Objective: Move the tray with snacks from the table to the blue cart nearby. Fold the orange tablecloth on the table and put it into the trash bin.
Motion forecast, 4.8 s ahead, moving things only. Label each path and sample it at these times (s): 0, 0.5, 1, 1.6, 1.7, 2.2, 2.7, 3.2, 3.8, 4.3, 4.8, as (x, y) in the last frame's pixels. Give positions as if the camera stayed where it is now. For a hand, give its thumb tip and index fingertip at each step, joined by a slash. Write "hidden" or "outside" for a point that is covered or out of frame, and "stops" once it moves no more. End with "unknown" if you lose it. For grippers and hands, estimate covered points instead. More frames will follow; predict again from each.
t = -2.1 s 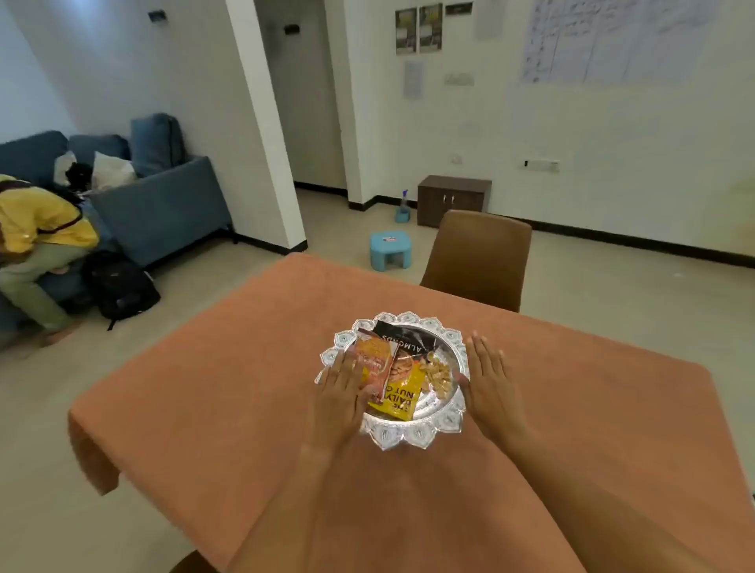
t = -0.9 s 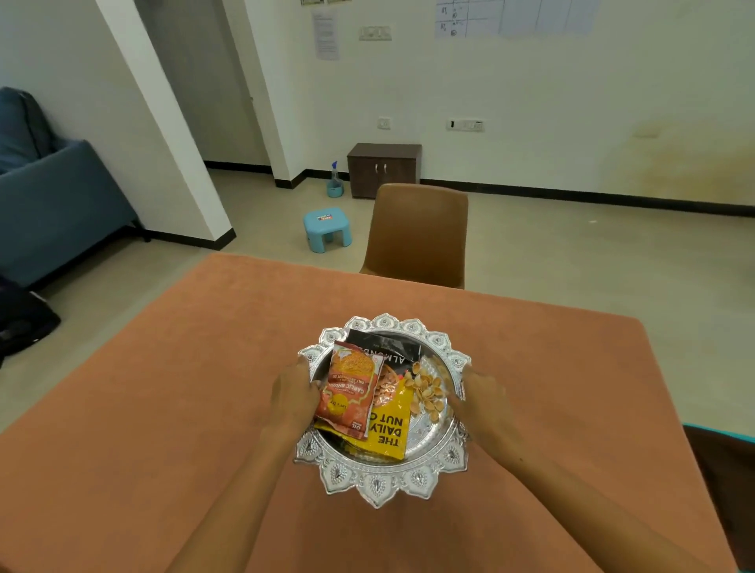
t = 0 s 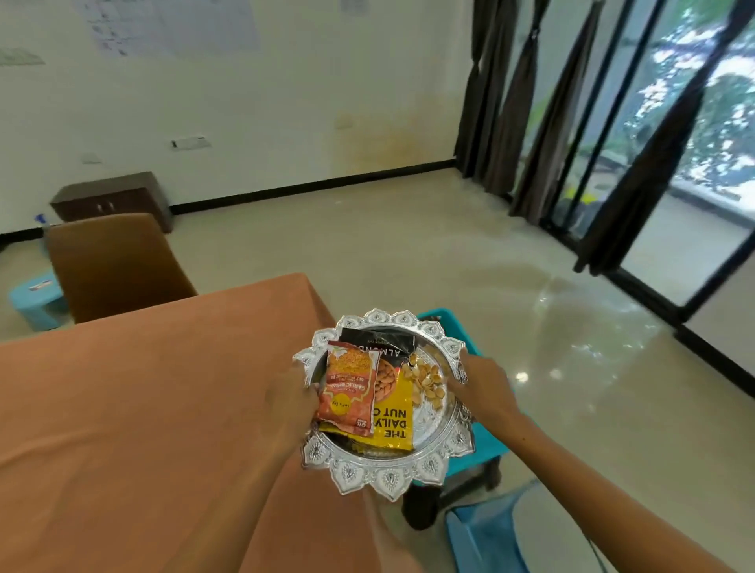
silver tray with snacks: (386, 399) (465, 397) (456, 419) (454, 431) (454, 432) (453, 429) (465, 404) stops
orange tablecloth: (153, 437) (153, 437) (153, 437) (153, 437) (153, 437) (153, 437) (153, 437) (153, 437) outside outside outside
left hand: (311, 379)/(309, 380) (416, 368)/(414, 363) (417, 390)/(413, 382) (417, 409)/(403, 391) (417, 412)/(401, 392) (412, 407)/(404, 388) (373, 454)/(365, 432) outside/(276, 556) (232, 537)/(235, 505) (82, 477)/(85, 451) outside
right hand: (443, 364)/(457, 365) (519, 367)/(531, 371) (501, 388)/(509, 374) (497, 397)/(507, 382) (498, 398)/(508, 383) (501, 398)/(506, 383) (424, 414)/(421, 393) outside/(318, 527) (274, 509)/(277, 495) (195, 442)/(192, 431) (88, 456)/(110, 425)

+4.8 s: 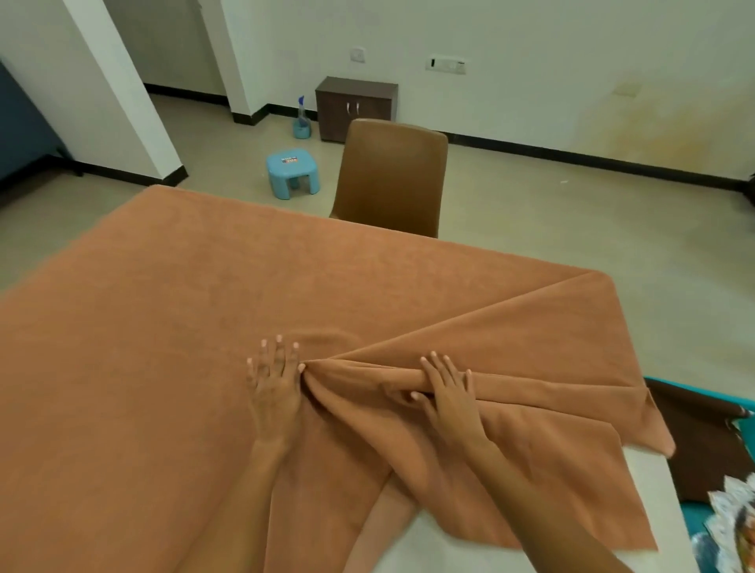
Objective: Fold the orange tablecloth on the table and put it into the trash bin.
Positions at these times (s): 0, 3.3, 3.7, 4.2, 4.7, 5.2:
orange tablecloth: (319, 378) (297, 361) (303, 352) (255, 361) (207, 369) (250, 367)
left hand: (298, 368)/(292, 351) (351, 337)/(339, 321) (385, 347)/(384, 331) unknown
right hand: (415, 390)/(423, 362) (369, 336)/(374, 314) (421, 381)/(453, 336) unknown

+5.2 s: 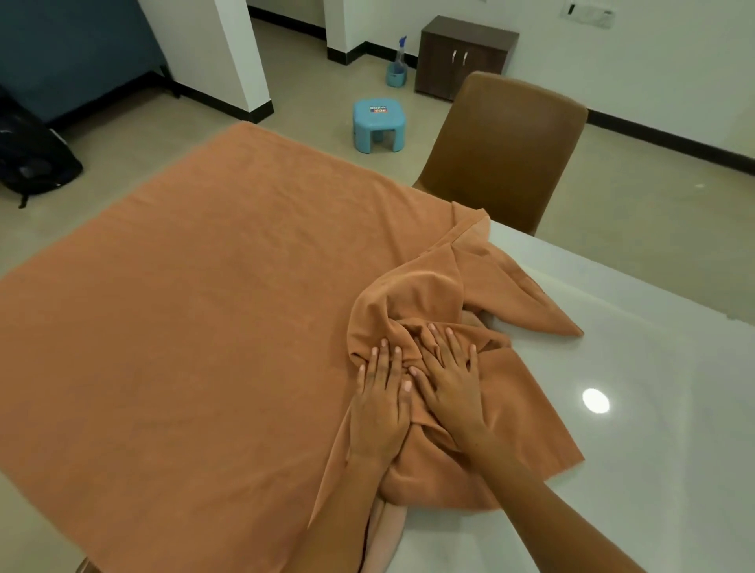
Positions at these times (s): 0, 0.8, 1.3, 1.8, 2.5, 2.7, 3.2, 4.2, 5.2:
orange tablecloth: (307, 343) (318, 343) (318, 343) (300, 330) (340, 356) (356, 354) (363, 394) (460, 368) (452, 332)
left hand: (406, 380)/(394, 346) (334, 471)/(309, 434) (102, 499)/(91, 469) (119, 421)/(95, 394) (403, 397)/(378, 352) (446, 418)/(421, 377) (260, 441)/(242, 407) (456, 361)/(433, 317) (483, 380)/(479, 354)
right hand: (418, 364)/(424, 330) (410, 416)/(410, 380) (126, 482)/(156, 410) (176, 408)/(155, 396) (596, 336)/(573, 319) (534, 399)/(528, 365) (343, 417)/(341, 379) (571, 366)/(556, 362) (459, 240)/(485, 215)

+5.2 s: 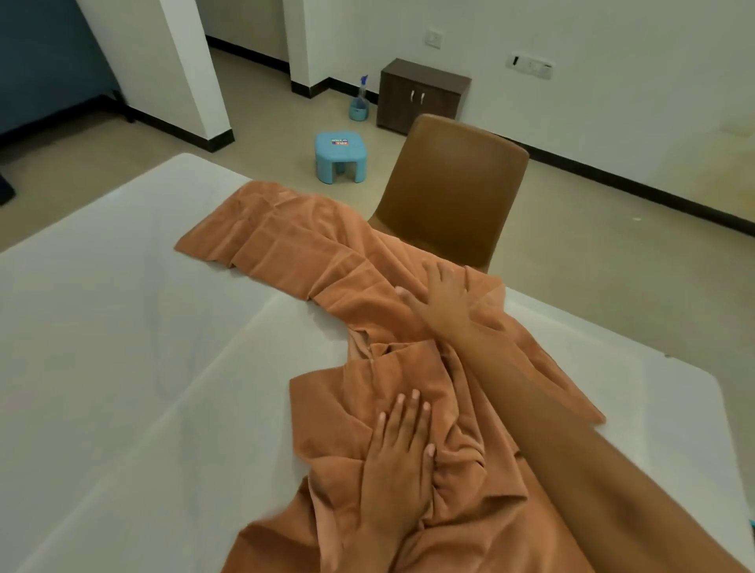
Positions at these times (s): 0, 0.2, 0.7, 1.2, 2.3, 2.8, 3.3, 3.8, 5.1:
orange tablecloth: (407, 372) (397, 367) (433, 416) (443, 444) (459, 465) (445, 507) (450, 506) (439, 495) (406, 528)
left hand: (427, 438)/(425, 406) (423, 431)/(420, 401) (428, 449)/(408, 396) (460, 424)/(463, 413) (460, 472)/(441, 409) (492, 475)/(495, 446) (466, 470)/(466, 427) (455, 462)/(448, 426) (425, 479)/(409, 426)
right hand: (401, 285)/(428, 258) (374, 307)/(392, 265) (487, 414)/(485, 391) (538, 449)/(528, 441) (517, 459)/(527, 413) (583, 499)/(598, 459) (496, 459)/(504, 411) (480, 441)/(462, 408) (462, 484)/(461, 415)

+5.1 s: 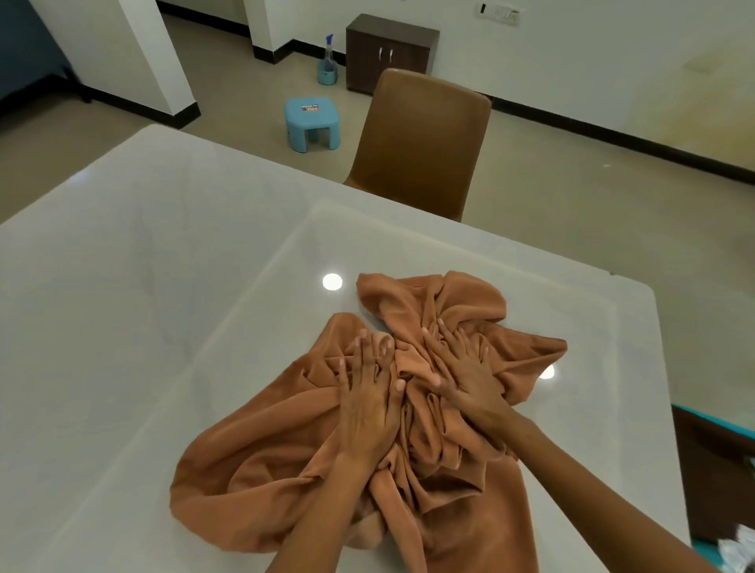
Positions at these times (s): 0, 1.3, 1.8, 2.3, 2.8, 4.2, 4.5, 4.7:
orange tablecloth: (389, 419) (391, 425) (380, 399) (373, 393) (365, 410) (414, 372) (409, 377) (415, 371)
left hand: (400, 376)/(386, 339) (431, 376)/(434, 353) (415, 366)/(423, 339) (405, 356)/(409, 331) (247, 460)/(179, 439) (392, 374)/(362, 330) (428, 414)/(362, 340) (439, 376)/(438, 333)
right hand: (429, 372)/(427, 325) (490, 468)/(493, 461) (436, 354)/(435, 319) (427, 345)/(417, 330) (427, 348)/(420, 331) (435, 359)/(423, 331) (435, 358)/(419, 334) (433, 359)/(427, 328)

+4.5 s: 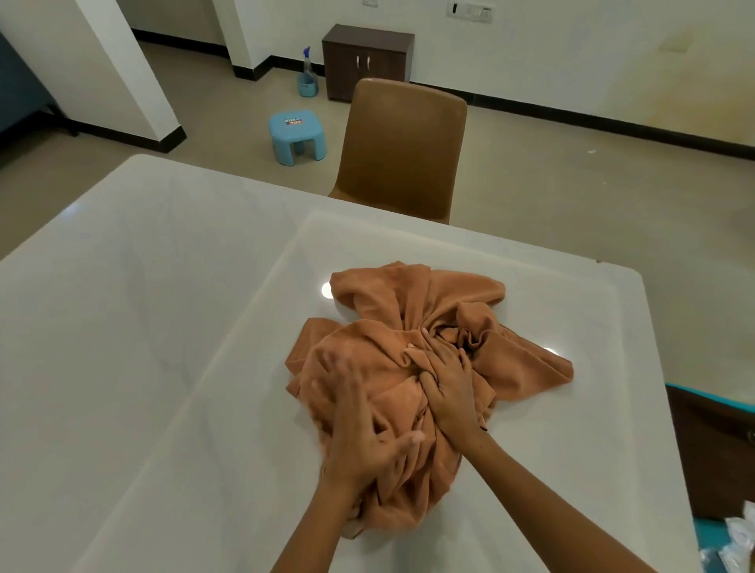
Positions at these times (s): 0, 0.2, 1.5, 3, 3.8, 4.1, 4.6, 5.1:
orange tablecloth: (401, 384) (407, 378) (423, 375) (419, 388) (419, 410) (451, 467) outside outside
left hand: (421, 420)/(351, 351) (431, 381)/(426, 338) (432, 378)/(415, 332) (456, 424)/(411, 326) (448, 431)/(420, 359) (467, 452)/(456, 434) outside outside
right hand: (426, 363)/(409, 340) (424, 363)/(416, 334) (434, 360)/(418, 350) (434, 394)/(415, 319) (447, 422)/(427, 359) (462, 470)/(464, 424) outside outside

